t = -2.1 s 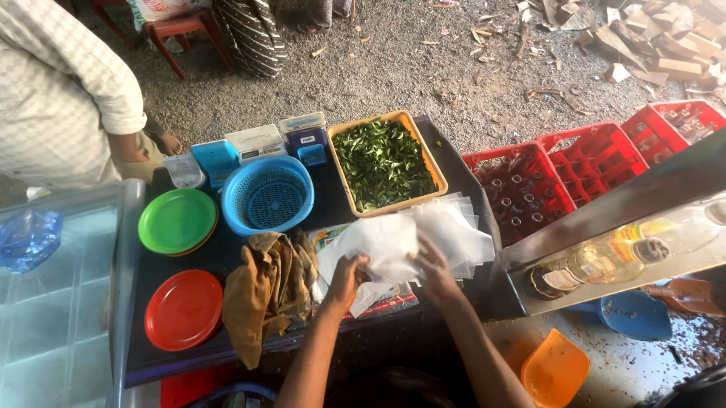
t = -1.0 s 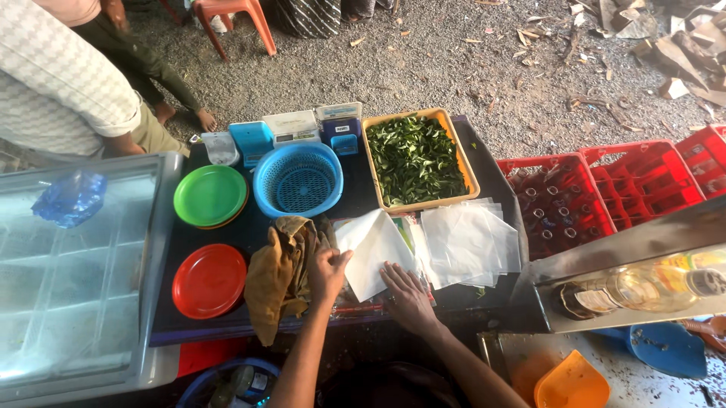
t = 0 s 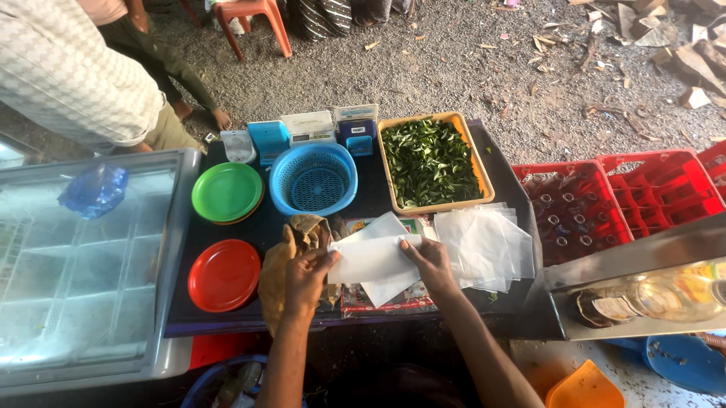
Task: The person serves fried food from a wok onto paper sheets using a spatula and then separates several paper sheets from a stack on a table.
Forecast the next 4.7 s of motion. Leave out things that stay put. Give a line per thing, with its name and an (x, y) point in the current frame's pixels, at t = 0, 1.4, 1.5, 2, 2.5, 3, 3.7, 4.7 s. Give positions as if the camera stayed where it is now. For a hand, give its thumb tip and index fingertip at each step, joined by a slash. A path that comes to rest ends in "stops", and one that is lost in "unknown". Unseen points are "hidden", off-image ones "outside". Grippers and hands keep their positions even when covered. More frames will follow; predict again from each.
white paper sheet: (374, 258) (393, 260) (391, 272) (363, 277) (371, 285) (299, 271) (382, 291) (463, 253)
left hand: (336, 256)/(338, 253) (336, 266)/(329, 250) (334, 268)/(334, 257) (338, 280)/(340, 271) (376, 274)/(373, 264) (325, 240)/(331, 242) (359, 245)/(371, 239) (388, 306)/(384, 278)
right hand: (403, 243)/(398, 245) (451, 256)/(451, 247) (454, 258)/(454, 255) (389, 260)/(392, 251) (382, 275)/(384, 268) (453, 257)/(453, 261) (397, 259)/(370, 263) (482, 256)/(503, 237)

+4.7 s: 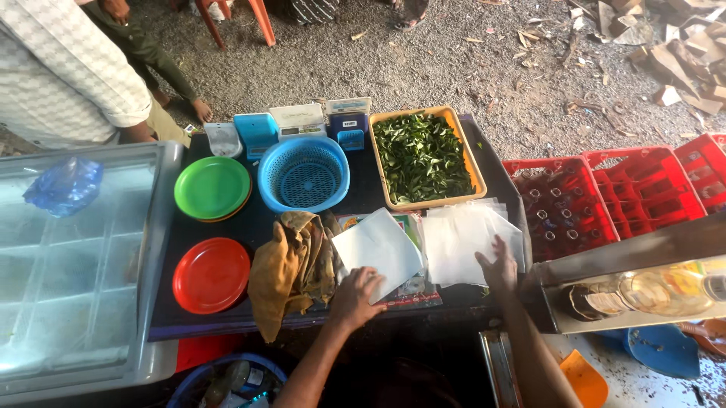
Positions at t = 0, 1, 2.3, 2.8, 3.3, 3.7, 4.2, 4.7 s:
white paper sheet: (377, 252) (378, 249) (367, 230) (394, 269) (466, 242) (469, 241) (467, 245) hidden
white paper sheet: hidden hidden hidden hidden hidden hidden (405, 259) (489, 239)
white paper sheet: hidden hidden (413, 244) (413, 244) (413, 244) (413, 244) (404, 254) (392, 250)
left hand: (386, 304)/(381, 275) (377, 280)/(379, 262) (349, 254)/(346, 247) (366, 259)/(366, 259) (390, 291)/(386, 268) (388, 284)/(387, 275) (398, 271)/(383, 268) (361, 241)/(355, 227)
right hand: (478, 252)/(498, 233) (401, 288)/(402, 270) (401, 263)/(388, 250) (421, 259)/(414, 255) (484, 245)/(509, 228) (451, 263)/(459, 246) (405, 261)/(419, 243) (506, 252)/(525, 234)

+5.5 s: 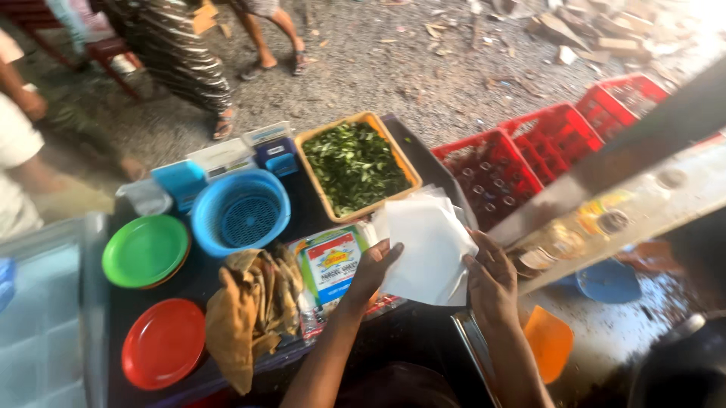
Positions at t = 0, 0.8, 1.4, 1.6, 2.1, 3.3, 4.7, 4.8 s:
white paper sheet: (429, 249) (321, 292) (341, 250) (383, 240) (393, 256) stops
white paper sheet: (420, 255) (222, 350) (227, 313) (240, 307) (261, 322) (205, 356) (278, 289) (286, 292)
left hand: (399, 250)/(400, 243) (289, 300)/(302, 296) (302, 287)/(300, 285) (284, 290)/(281, 285) (296, 301)/(294, 295) (293, 305)/(279, 290) (295, 295)/(282, 281) (280, 297)/(271, 284)
right hand: (470, 262)/(475, 239) (354, 260)/(356, 261) (384, 244)/(388, 233) (408, 237)/(414, 218) (346, 293)/(341, 280) (341, 280)/(340, 265) (381, 255)/(376, 253) (388, 252)/(383, 248)

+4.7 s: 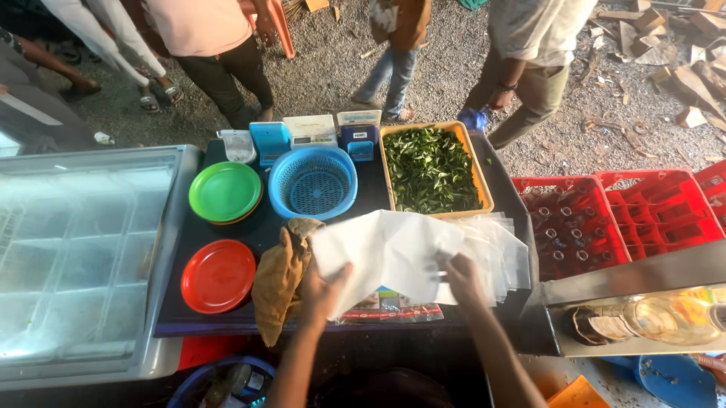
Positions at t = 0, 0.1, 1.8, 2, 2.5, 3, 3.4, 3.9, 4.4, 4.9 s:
white paper sheet: (383, 255) (384, 260) (224, 317) (245, 320) (346, 331) (345, 326) (359, 329) (339, 311) (357, 323) (350, 297)
left hand: (351, 266)/(342, 249) (336, 263)/(330, 248) (254, 274)/(261, 281) (232, 272)/(243, 274) (302, 269)/(329, 272) (311, 259)/(320, 243) (343, 284)/(359, 272) (311, 273)/(330, 260) (300, 266)/(329, 247) (338, 286)/(342, 264)
right hand: (439, 257)/(433, 253) (445, 257)/(441, 251) (437, 240)/(426, 243) (433, 257)/(427, 259) (353, 300)/(350, 304) (354, 285)/(348, 277) (358, 280)/(357, 275) (370, 287)/(364, 293) (352, 314)/(351, 289) (361, 285)/(358, 284)

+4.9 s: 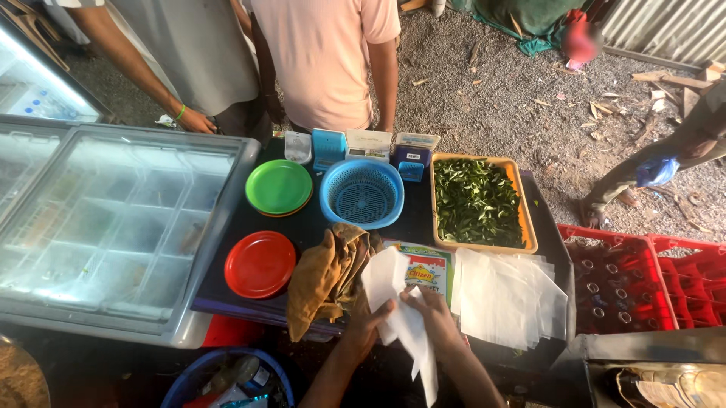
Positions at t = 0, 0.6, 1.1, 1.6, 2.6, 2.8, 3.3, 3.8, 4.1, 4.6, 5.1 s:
white paper sheet: (397, 306) (411, 313) (406, 309) (430, 306) (511, 295) stops
printed parcel sheet packet: (423, 281) (423, 281) (423, 281) (423, 281) (433, 277) (424, 278) (418, 288) (428, 305) (434, 314) (443, 329) (443, 329)
white paper sheet: hidden hidden hidden hidden hidden hidden (402, 329) (418, 295) (404, 291) (439, 278) (450, 291)
stack of white paper sheets: hidden hidden hidden hidden hidden hidden (399, 331) (416, 299) (398, 299) (379, 287) (390, 283)
left hand: (381, 295)/(385, 275) (393, 299)/(403, 295) (400, 307)/(394, 287) (396, 292)/(404, 286) (405, 301)/(403, 297) (402, 305)/(397, 304) (396, 299)/(394, 297) (378, 283)/(388, 282) (387, 291)/(385, 286) (394, 280)/(382, 263) (422, 291)/(421, 295)
right hand: (404, 298)/(399, 297) (444, 281)/(421, 278) (431, 267)/(408, 259) (447, 322)/(447, 307) (404, 331)/(403, 324) (413, 318)/(411, 318) (430, 342)/(423, 336) (452, 286)/(454, 277) (441, 289)/(452, 279) (472, 286)/(470, 288) (477, 304)/(489, 288)

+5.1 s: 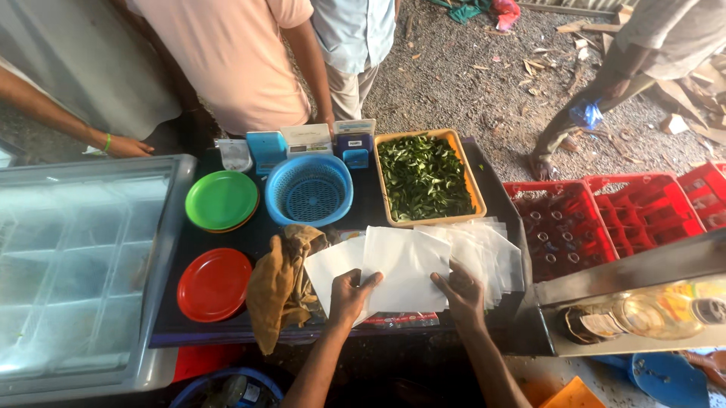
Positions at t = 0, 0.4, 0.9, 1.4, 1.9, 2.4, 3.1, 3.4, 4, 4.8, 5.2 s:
white paper sheet: (406, 270) (414, 269) (418, 243) (401, 263) (376, 276) (382, 279) (358, 291) (376, 298) (323, 269) (385, 322) (388, 306)
left hand: (378, 276)/(379, 279) (390, 277)/(373, 288) (364, 272)/(359, 269) (351, 277)/(350, 269) (329, 285)/(322, 275) (326, 273)/(325, 268) (313, 285)/(322, 264) (373, 285)/(373, 278) (312, 249)/(327, 255) (348, 253)/(359, 247) (342, 266)/(376, 264)
right hand: (433, 276)/(442, 258) (444, 274)/(448, 266) (465, 264)/(467, 255) (457, 278)/(448, 263) (450, 277)/(450, 259) (446, 282)/(443, 275) (380, 277)/(382, 272) (383, 285)/(385, 278) (413, 280)/(405, 284) (387, 285)/(369, 290) (393, 251)/(368, 258)

